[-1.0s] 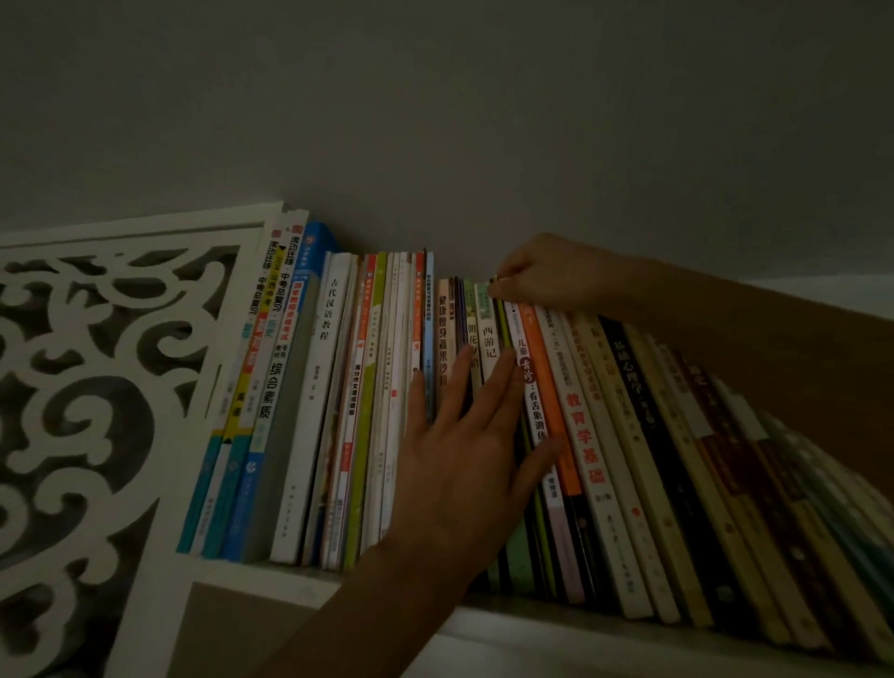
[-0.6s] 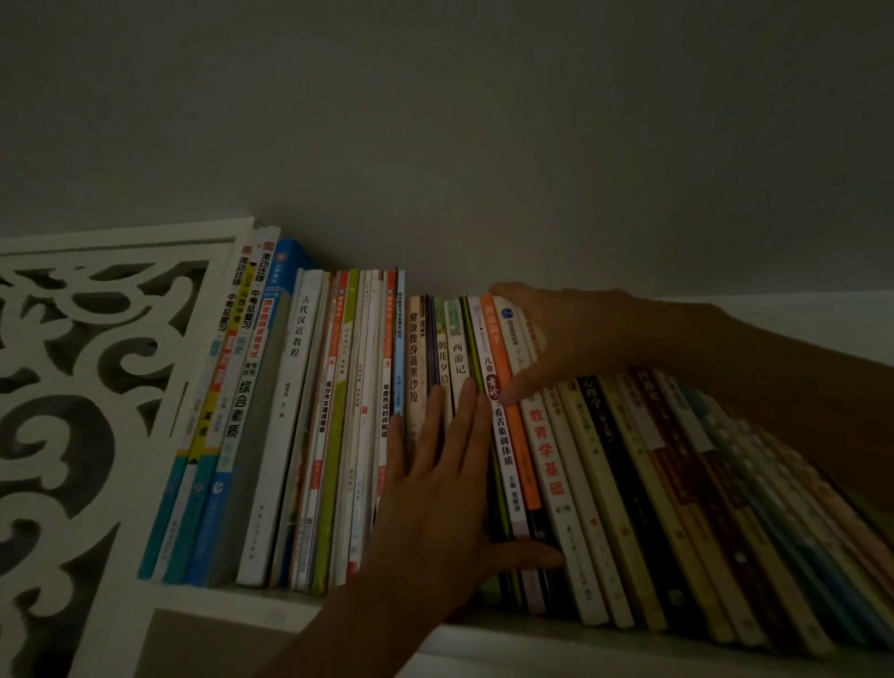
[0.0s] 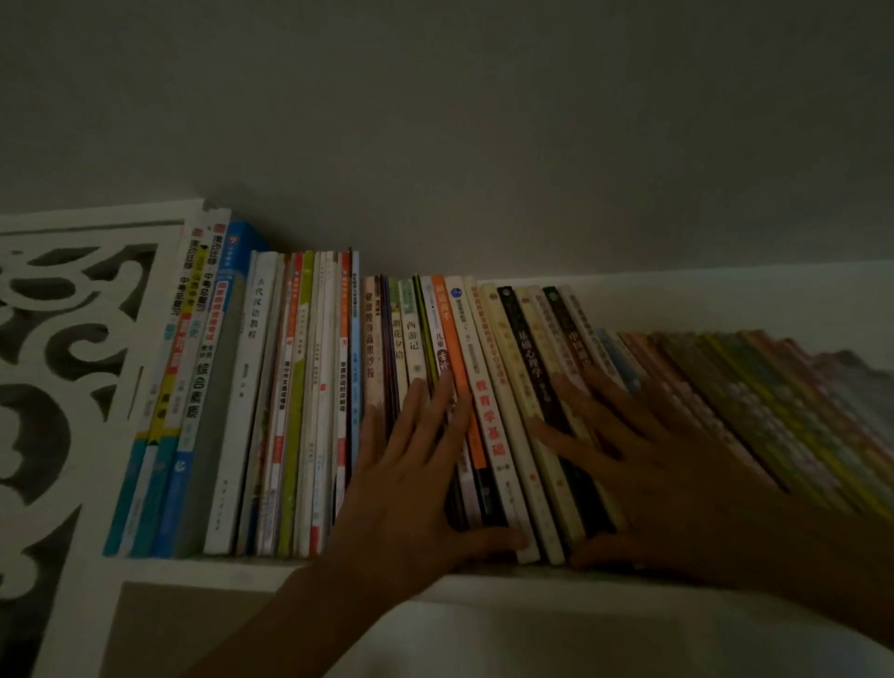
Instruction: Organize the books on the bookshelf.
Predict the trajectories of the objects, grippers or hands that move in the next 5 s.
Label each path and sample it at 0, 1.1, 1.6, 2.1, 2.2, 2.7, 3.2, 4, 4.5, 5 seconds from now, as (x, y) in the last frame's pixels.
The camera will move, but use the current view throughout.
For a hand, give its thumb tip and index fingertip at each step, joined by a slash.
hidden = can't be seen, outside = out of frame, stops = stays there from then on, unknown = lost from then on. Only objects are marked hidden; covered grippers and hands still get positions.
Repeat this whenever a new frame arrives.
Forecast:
thick cream, black and brown books: (587, 426) (560, 424) (554, 424) (559, 416) stops
bunch of thin colorful books: (775, 426) (775, 426) (775, 426) (796, 445) (787, 446) (838, 444) (789, 441) (709, 434) (715, 430) (705, 430)
bunch of thin grey booklets: (866, 391) (866, 391) (866, 391) (866, 391) (866, 391) outside outside outside outside outside
left hand: (536, 529)/(471, 375) (552, 462)/(507, 319) (598, 507)/(551, 353) (706, 448)/(676, 388) (711, 448)/(684, 400) (794, 503)/(626, 384) (717, 490)/(625, 352) (695, 493)/(639, 334) (840, 537)/(728, 352) (837, 542)/(752, 367)
right hand: (554, 538)/(545, 410) (532, 491)/(577, 394) (580, 521)/(557, 397) (781, 433)/(795, 372) (808, 442)/(863, 364) outside/(892, 378) (876, 404)/(853, 378) (810, 375)/(833, 385) (892, 500)/(806, 433) (860, 503)/(770, 404)

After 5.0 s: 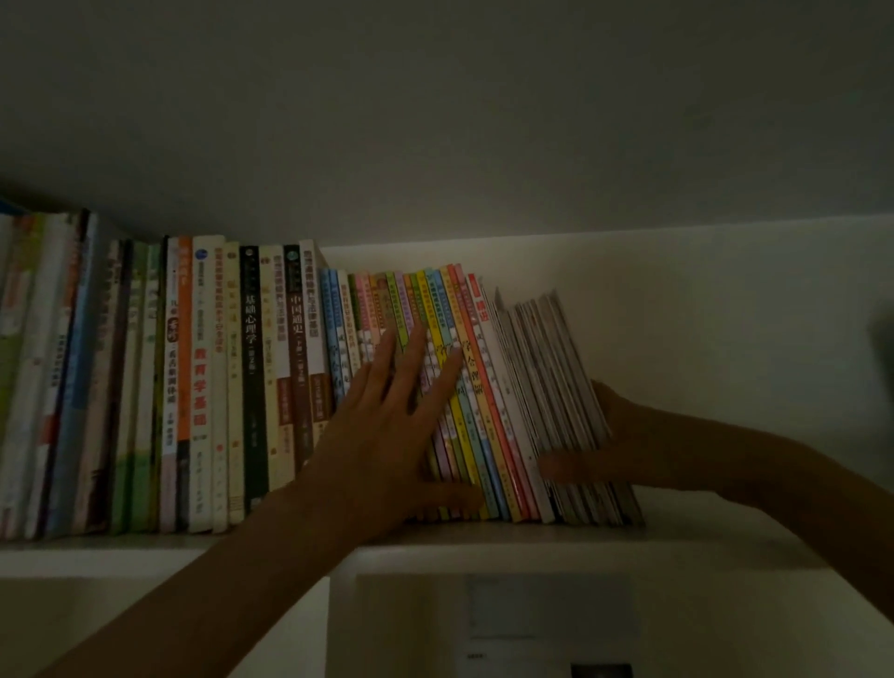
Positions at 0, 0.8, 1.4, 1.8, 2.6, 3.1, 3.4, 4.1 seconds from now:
bunch of thin grey booklets: (562, 408) (564, 416) (528, 371) (528, 371) (528, 371) (528, 371) hidden hidden
left hand: (491, 495)/(458, 331) (460, 428)/(411, 283) (325, 497)/(266, 328) (257, 500)/(191, 344) (299, 496)/(230, 339) (258, 488)/(200, 335) (164, 477)/(131, 331) outside
right hand: (524, 457)/(528, 368) (435, 306)/(469, 247) (325, 495)/(336, 329) (268, 427)/(296, 268) (246, 327)/(286, 220) (257, 310)/(288, 235) (189, 390)/(222, 305) (204, 537)/(249, 375)

